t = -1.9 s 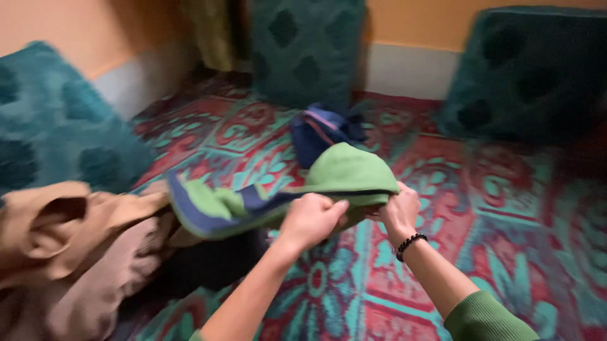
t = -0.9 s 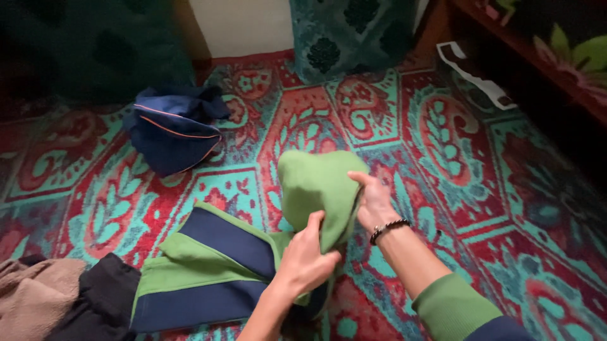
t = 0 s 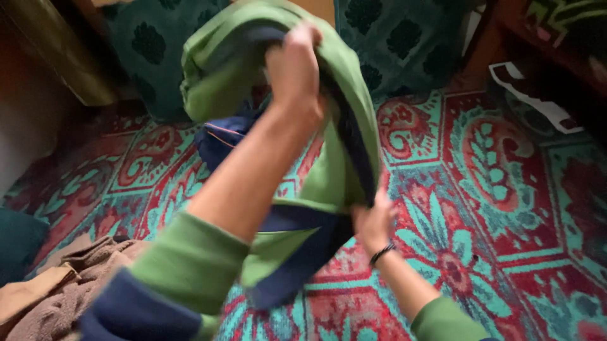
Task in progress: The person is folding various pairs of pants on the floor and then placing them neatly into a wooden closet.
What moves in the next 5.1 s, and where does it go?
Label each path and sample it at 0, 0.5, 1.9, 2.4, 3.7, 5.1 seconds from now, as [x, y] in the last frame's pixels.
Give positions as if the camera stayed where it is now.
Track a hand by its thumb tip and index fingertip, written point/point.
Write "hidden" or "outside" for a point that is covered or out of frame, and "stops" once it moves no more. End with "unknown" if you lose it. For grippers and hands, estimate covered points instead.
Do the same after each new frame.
green sweatpants with navy stripes: [327, 161] [273, 133] [310, 253] [309, 252] [302, 228] [284, 241]
left hand: [312, 35]/[310, 46] [112, 125]/[120, 136] [242, 279]/[206, 285] [208, 265]/[211, 278] [236, 207]/[225, 193] [330, 285]/[325, 260]
right hand: [365, 200]/[368, 193] [399, 190]/[390, 173] [477, 269]/[502, 279] [439, 263]/[446, 275] [340, 213]/[342, 201] [481, 289]/[492, 302]

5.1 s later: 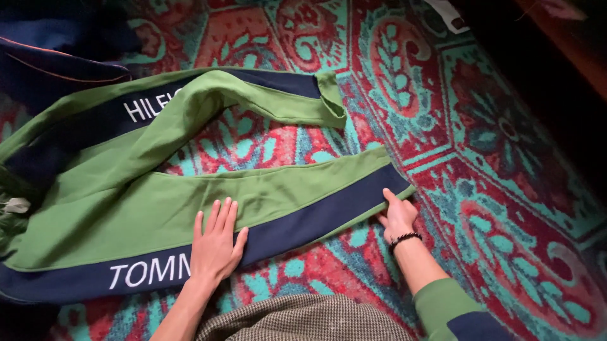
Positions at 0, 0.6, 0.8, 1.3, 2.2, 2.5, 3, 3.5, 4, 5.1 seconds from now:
green sweatpants with navy stripes: [180, 194] [186, 195] [186, 194] [195, 200] [160, 188] [150, 161] [156, 152] [173, 135] [169, 132] [179, 130]
left hand: [247, 230]/[236, 204] [243, 225]/[232, 203] [246, 223]/[235, 201] [143, 225]/[148, 209] [76, 224]/[61, 206] [51, 175]/[22, 171] [51, 175]/[14, 172] [88, 110]/[71, 97] [109, 109]/[86, 83] [56, 113]/[53, 113]
right hand: [389, 192]/[397, 200] [404, 197]/[426, 187] [331, 195]/[334, 179] [268, 183]/[272, 170] [168, 238]/[169, 193] [162, 175]/[168, 166] [214, 139]/[221, 139] [315, 91]/[329, 76] [337, 76]/[347, 62] [363, 91]/[372, 85]

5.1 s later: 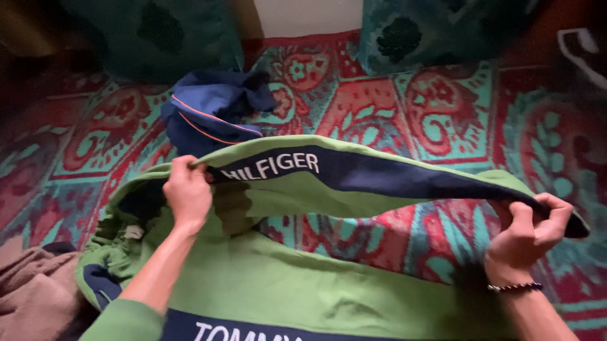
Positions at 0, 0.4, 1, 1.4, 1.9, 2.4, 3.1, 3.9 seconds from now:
green sweatpants with navy stripes: [294, 204] [326, 257] [282, 205] [259, 224] [266, 219] [259, 218] [283, 257] [308, 262]
left hand: [199, 164]/[197, 163] [153, 158]/[147, 156] [215, 204]/[219, 195] [198, 219]/[191, 200] [198, 221]/[189, 200] [192, 218]/[184, 201] [199, 263]/[187, 247] [314, 287]/[295, 253]
right hand: [520, 207]/[536, 202] outside [320, 204]/[308, 195] [241, 202]/[248, 182] [236, 170]/[241, 151] [214, 302]/[209, 272] [279, 310]/[278, 276] [352, 305]/[349, 287]

